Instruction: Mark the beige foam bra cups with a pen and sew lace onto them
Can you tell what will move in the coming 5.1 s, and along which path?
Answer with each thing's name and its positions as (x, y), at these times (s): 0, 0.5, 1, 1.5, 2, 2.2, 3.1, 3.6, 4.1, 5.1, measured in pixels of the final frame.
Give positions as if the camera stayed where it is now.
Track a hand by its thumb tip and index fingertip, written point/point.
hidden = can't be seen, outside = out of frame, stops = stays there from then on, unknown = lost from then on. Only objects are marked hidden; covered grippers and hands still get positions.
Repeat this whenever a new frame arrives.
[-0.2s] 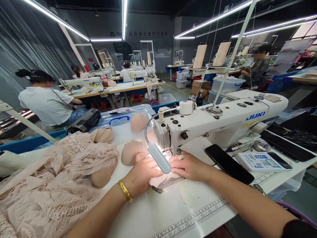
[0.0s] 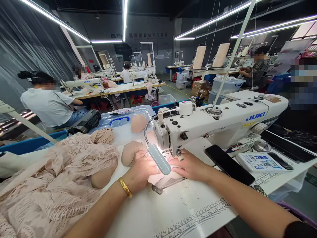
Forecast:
lace-covered beige bra cup: (161, 175) (163, 175) (165, 174) (164, 174) (164, 174) (163, 174) (162, 171) (153, 160) (146, 151) (161, 174)
left hand: (155, 174)/(160, 173) (153, 176)/(164, 173) (154, 176)/(161, 174) (154, 176)/(161, 175) (153, 177)/(159, 177) (156, 180)/(159, 181) (162, 177)/(161, 179) (149, 161)/(153, 165) (145, 143)/(144, 143) (159, 169)/(165, 171)
right hand: (173, 167)/(171, 170) (173, 166)/(172, 169) (176, 159)/(175, 162) (176, 161)/(174, 163) (177, 162)/(176, 165) (176, 166)/(173, 169) (174, 171)/(178, 177) (173, 167)/(175, 172) (174, 166)/(175, 172) (173, 165)/(172, 169)

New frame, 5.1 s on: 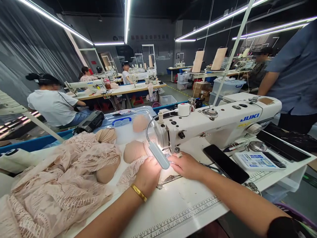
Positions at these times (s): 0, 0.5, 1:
left hand: (160, 166)/(165, 169) (162, 164)/(163, 167) (145, 182)/(150, 183)

